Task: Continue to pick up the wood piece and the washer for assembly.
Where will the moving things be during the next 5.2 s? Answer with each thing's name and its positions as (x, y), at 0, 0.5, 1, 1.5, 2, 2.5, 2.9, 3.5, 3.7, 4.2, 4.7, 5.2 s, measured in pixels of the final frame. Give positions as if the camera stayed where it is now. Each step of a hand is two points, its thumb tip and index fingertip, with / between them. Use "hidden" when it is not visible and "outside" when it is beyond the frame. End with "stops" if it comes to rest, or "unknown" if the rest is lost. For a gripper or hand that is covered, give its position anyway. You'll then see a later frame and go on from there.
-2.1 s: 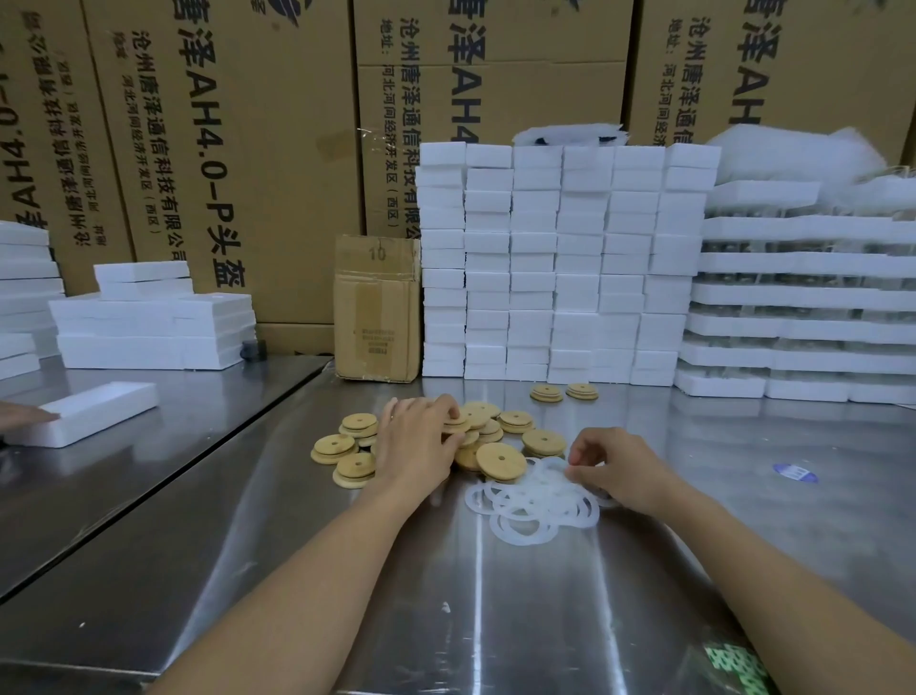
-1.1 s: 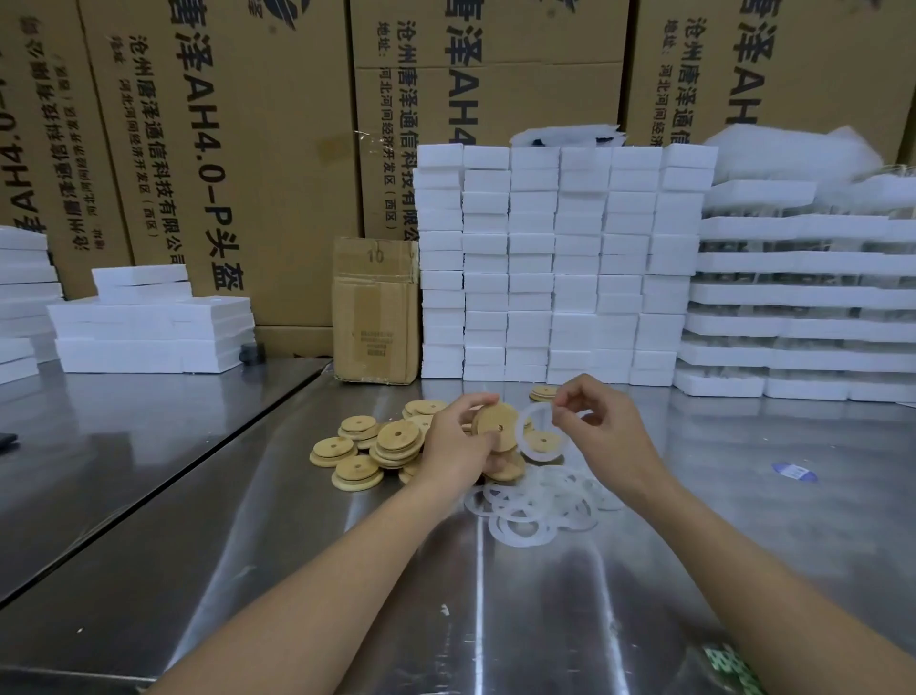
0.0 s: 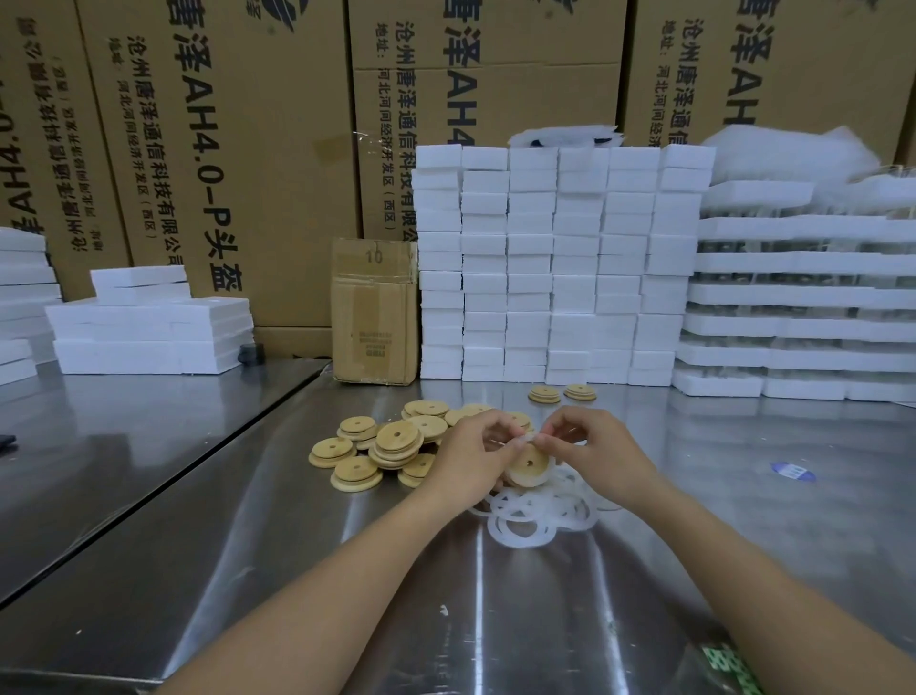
left hand: (524, 436)/(522, 438) (526, 444)/(522, 441) (531, 448)/(527, 441) (527, 448)/(523, 443) (531, 451)/(528, 443) (530, 450)/(526, 444) (531, 453)/(527, 445) (530, 452)/(525, 444) (528, 452)/(525, 444) (529, 454)/(525, 443) (526, 454)/(524, 444) (515, 463)/(519, 443)
right hand: (534, 439)/(543, 444) (541, 438)/(547, 448) (549, 447)/(555, 458) (549, 455)/(556, 464) (553, 472)/(562, 476) (538, 449)/(548, 451) (556, 467)/(562, 467) (547, 448)/(551, 453) (553, 464)/(559, 466) (550, 456)/(556, 459) (555, 474)/(560, 473) (550, 474)/(559, 479)

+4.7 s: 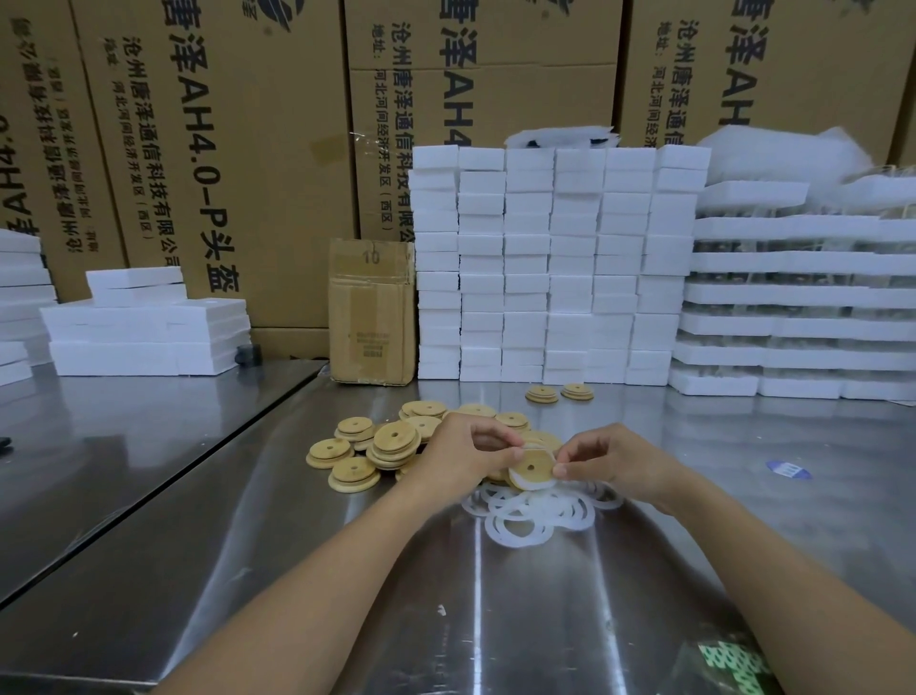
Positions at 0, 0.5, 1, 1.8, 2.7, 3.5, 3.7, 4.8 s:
round wooden lid: (532, 467) (525, 464) (530, 465) (521, 425) (515, 428) (501, 431) (503, 445) (519, 445)
white silicone washer: (532, 470) (525, 470) (530, 468) (522, 431) (518, 434) (502, 439) (502, 450) (518, 451)
left hand: (523, 454)/(522, 444) (513, 463)/(516, 443) (515, 463)/(520, 445) (511, 433)/(505, 400) (522, 430)/(520, 418) (505, 398)/(513, 410) (510, 412)/(515, 415) (519, 426)/(522, 411)
right hand: (552, 474)/(557, 473) (547, 474)/(556, 478) (547, 486)/(560, 487) (536, 432)/(549, 444) (536, 424)/(538, 434) (529, 426)/(526, 445) (523, 444)/(527, 458) (529, 428)/(535, 438)

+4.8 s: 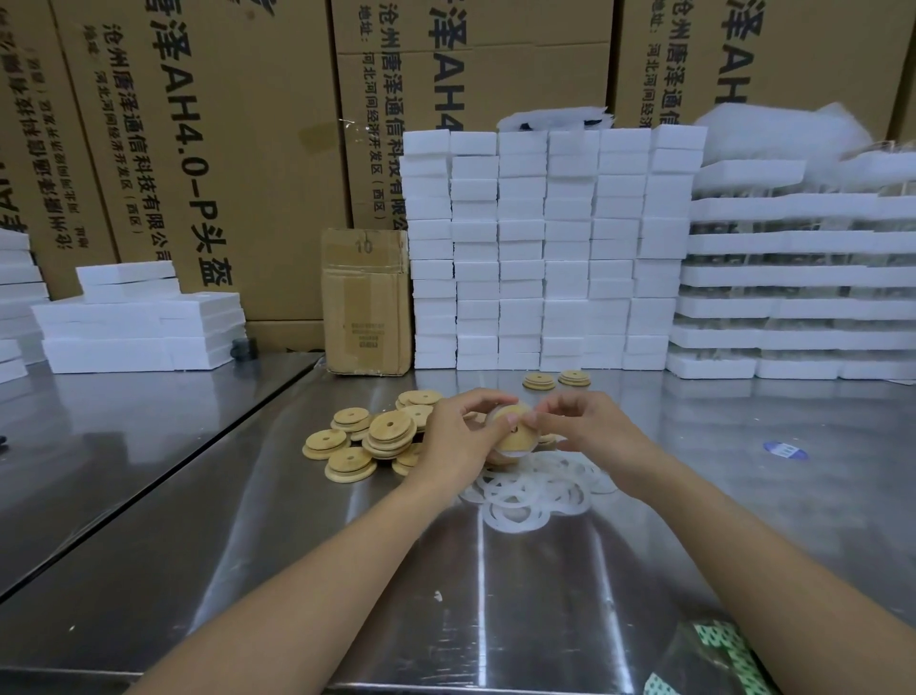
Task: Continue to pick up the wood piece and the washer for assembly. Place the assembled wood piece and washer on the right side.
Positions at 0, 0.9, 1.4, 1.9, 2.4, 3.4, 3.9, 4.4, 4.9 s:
round wooden lid: (514, 431) (505, 424) (563, 418) (588, 440) (592, 440) (566, 385) stops
white silicone washer: (514, 437) (509, 427) (563, 421) (589, 442) (593, 442) hidden hidden hidden hidden
round wooden lid: (389, 426) (389, 426) (389, 426) (389, 426) (389, 426) (389, 426) (404, 413) (419, 401) (467, 410)
white silicone washer: hidden hidden hidden hidden hidden hidden hidden (555, 444) (520, 439)
left hand: (514, 413)/(517, 398) (510, 411)/(502, 396) (487, 397)/(493, 395) (489, 408)/(501, 402) (494, 411)/(506, 407) (470, 421)/(476, 402) (401, 431)/(414, 401) (440, 390)/(436, 389) (477, 393)/(479, 382)
right hand: (524, 414)/(531, 424) (513, 448)/(502, 398) (556, 430)/(564, 402) (587, 448)/(608, 442) (586, 446)/(609, 435) (580, 444)/(575, 452) (580, 461)/(579, 461) (582, 428)/(577, 434) (533, 420)/(530, 423)

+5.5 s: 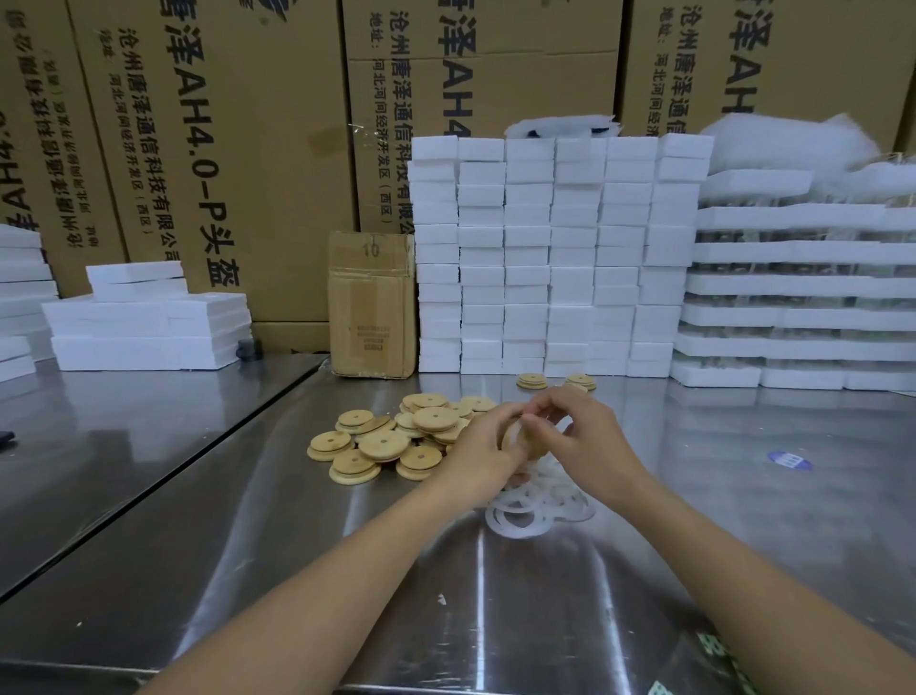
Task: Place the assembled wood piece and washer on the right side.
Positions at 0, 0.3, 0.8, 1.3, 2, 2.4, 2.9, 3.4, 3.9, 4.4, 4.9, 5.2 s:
round wooden lid: (524, 438) (523, 451) (526, 455) (519, 455) (523, 455) (527, 456) (532, 458) (531, 461) (532, 459) (532, 459) (526, 456) (529, 451)
white silicone washer: (515, 437) (516, 443) (518, 452) (520, 461) (523, 458) (527, 460) (531, 463) (531, 465) (533, 463) (532, 463) (528, 459) (531, 454)
left hand: (533, 430)/(542, 407) (519, 448)/(548, 416) (520, 443)/(546, 408) (510, 425)/(528, 393) (526, 423)/(525, 411) (523, 432)/(522, 434) (520, 443)/(520, 443) (521, 442)/(517, 446) (533, 437)/(542, 423) (523, 437)/(538, 426) (529, 437)/(540, 422) (523, 434)/(531, 419)
right hand: (527, 419)/(524, 419) (518, 437)/(524, 431) (519, 439)/(528, 434) (520, 432)/(527, 436) (526, 438)/(534, 438) (531, 434)/(538, 438) (537, 437)/(545, 444) (539, 445)/(555, 452) (541, 442)/(554, 451) (550, 459)/(559, 465) (540, 453)/(556, 469) (538, 437)/(552, 461)

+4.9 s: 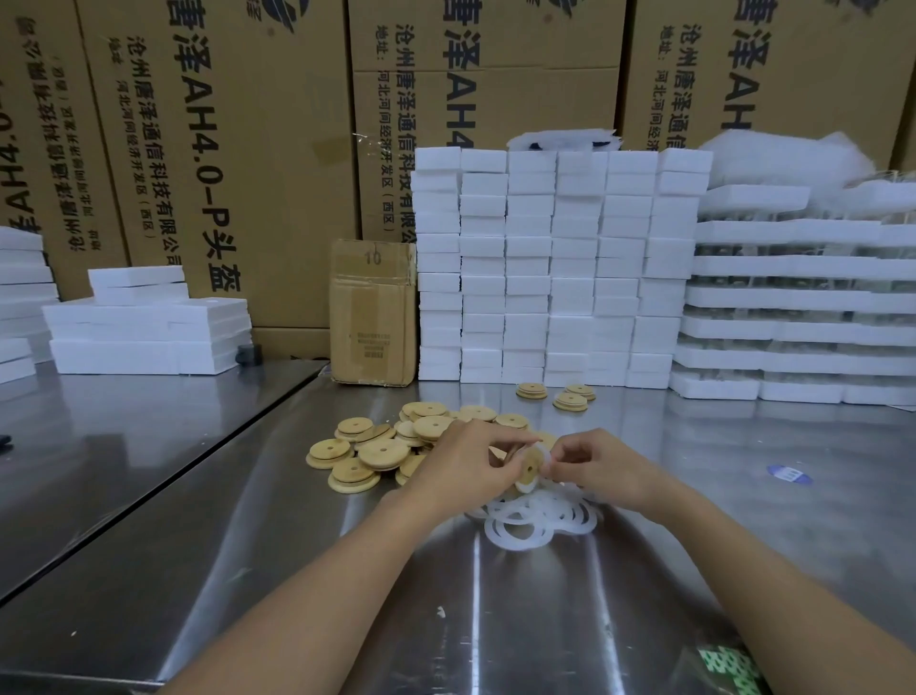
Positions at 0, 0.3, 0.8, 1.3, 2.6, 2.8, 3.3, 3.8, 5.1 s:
round wooden lid: (527, 467) (529, 462) (524, 446) (527, 440) (522, 441) (522, 433) (520, 440) (528, 460) (505, 425)
white silicone washer: (528, 470) (531, 465) (524, 447) (529, 444) (522, 441) (522, 433) (520, 440) (528, 459) (504, 426)
left hand: (529, 448)/(540, 432) (524, 445)/(531, 429) (524, 436)/(522, 416) (524, 428)/(527, 409) (532, 441)/(529, 405) (527, 431)/(523, 398) (528, 439)/(529, 403) (535, 456)/(537, 420) (512, 423)/(504, 397)
right hand: (540, 464)/(556, 480) (538, 448)/(552, 473) (539, 435)/(549, 459) (541, 413)/(552, 442) (542, 424)/(550, 442) (545, 424)/(549, 441) (538, 439)/(543, 456) (547, 435)/(544, 446) (518, 442)/(529, 463)

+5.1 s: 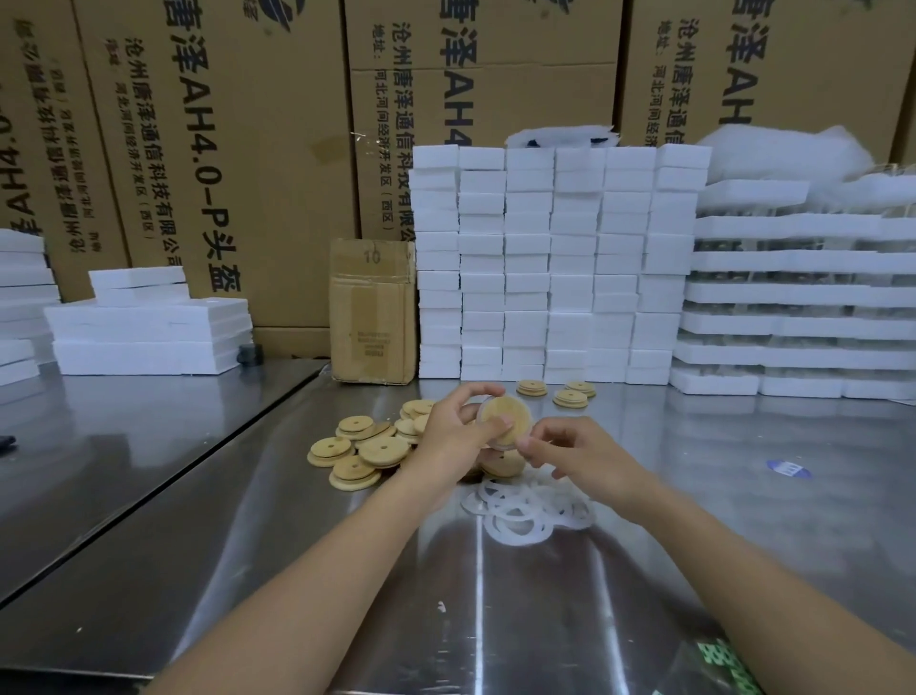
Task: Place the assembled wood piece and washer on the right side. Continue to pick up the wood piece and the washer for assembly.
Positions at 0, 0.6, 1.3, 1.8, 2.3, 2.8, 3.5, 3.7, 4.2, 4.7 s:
round wooden lid: (504, 421) (514, 436) (597, 417) (614, 460) (543, 404) stops
white silicone washer: (504, 423) (514, 438) (597, 419) (614, 461) hidden hidden hidden hidden hidden hidden
round wooden lid: (501, 461) (501, 461) (501, 461) (501, 461) (501, 461) (501, 460) (521, 459) (522, 447) (505, 432) (505, 437)
white silicone washer: hidden hidden hidden hidden hidden hidden (571, 455) (564, 456) (548, 443) (534, 428)
left hand: (511, 419)/(503, 394) (515, 425)/(522, 406) (496, 408)/(494, 403) (479, 409)/(488, 407) (484, 425)/(494, 418) (515, 468)/(511, 445) (522, 468)/(537, 445) (507, 458)/(529, 441) (490, 452)/(508, 426) (505, 441)/(499, 413)
right hand: (517, 438)/(528, 459) (531, 430)/(534, 424) (578, 424)/(604, 403) (594, 464)/(624, 434) (584, 472)/(588, 435) (578, 468)/(583, 470) (564, 428)/(582, 442) (560, 432)/(577, 447) (542, 423)/(551, 439) (536, 405)/(538, 423)

